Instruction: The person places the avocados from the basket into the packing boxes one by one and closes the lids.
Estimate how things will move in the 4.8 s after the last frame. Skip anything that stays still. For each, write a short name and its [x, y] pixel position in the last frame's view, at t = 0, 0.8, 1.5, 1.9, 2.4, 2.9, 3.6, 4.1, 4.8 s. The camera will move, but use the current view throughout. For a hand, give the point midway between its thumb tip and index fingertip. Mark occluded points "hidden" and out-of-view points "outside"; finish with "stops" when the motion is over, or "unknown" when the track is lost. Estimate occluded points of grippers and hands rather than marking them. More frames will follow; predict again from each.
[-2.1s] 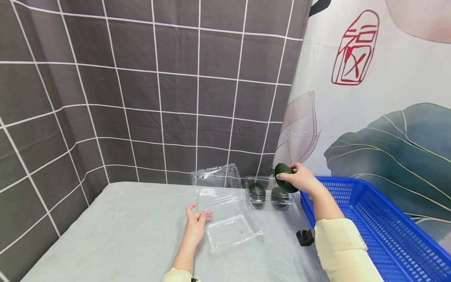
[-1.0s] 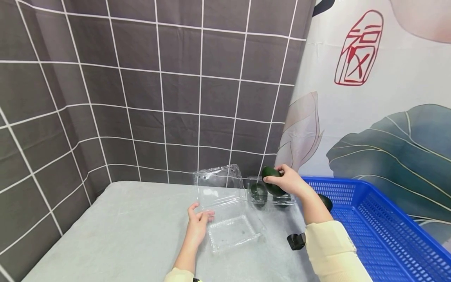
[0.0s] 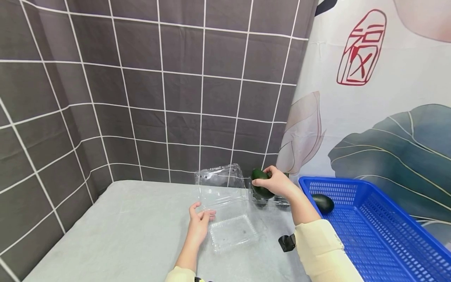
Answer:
dark green avocado: [261, 184] [252, 188] [249, 199] [248, 204] [247, 211] [245, 220] [245, 224] [249, 224] [249, 224]
right hand: [262, 179] [253, 184] [248, 195] [247, 201] [246, 207] [243, 214] [243, 218] [256, 195] [328, 191]

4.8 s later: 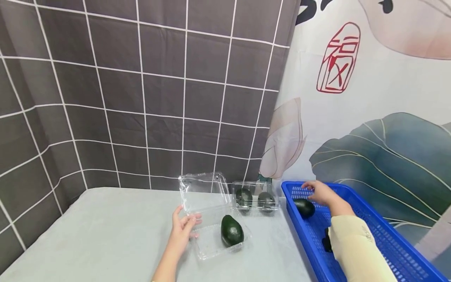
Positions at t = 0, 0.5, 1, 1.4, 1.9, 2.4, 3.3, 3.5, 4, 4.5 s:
dark green avocado: [304, 208] [303, 209] [308, 200] [313, 192] [312, 186] [304, 183] [290, 180] [287, 182] [281, 183] [276, 183]
right hand: [309, 195] [305, 213] unknown

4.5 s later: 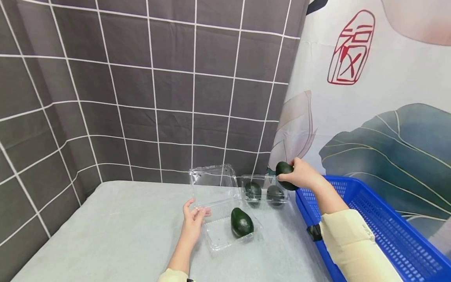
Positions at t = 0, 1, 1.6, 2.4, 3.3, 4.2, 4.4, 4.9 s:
dark green avocado: [286, 176] [254, 183] [241, 188] [229, 193] [216, 219] [213, 231] [213, 231] [213, 224]
right hand: [287, 174] [256, 178] [242, 183] [229, 189] [216, 216] [213, 226] [213, 224] [240, 199]

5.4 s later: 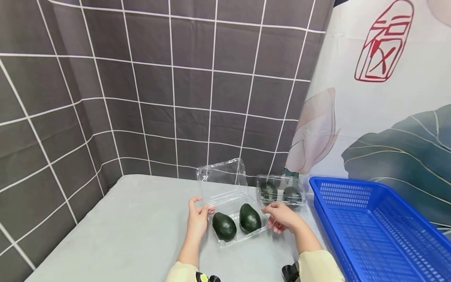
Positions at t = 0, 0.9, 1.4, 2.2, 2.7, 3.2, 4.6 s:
clear plastic clamshell box: [233, 212] [232, 208] [235, 209] [239, 213] [240, 214] [239, 214] [229, 196]
left hand: [206, 204] [206, 204] [202, 194] [215, 202] [218, 204] [213, 220] [210, 203]
right hand: [266, 213] [273, 217] [273, 214] [274, 209] [271, 215] [272, 216] [264, 213]

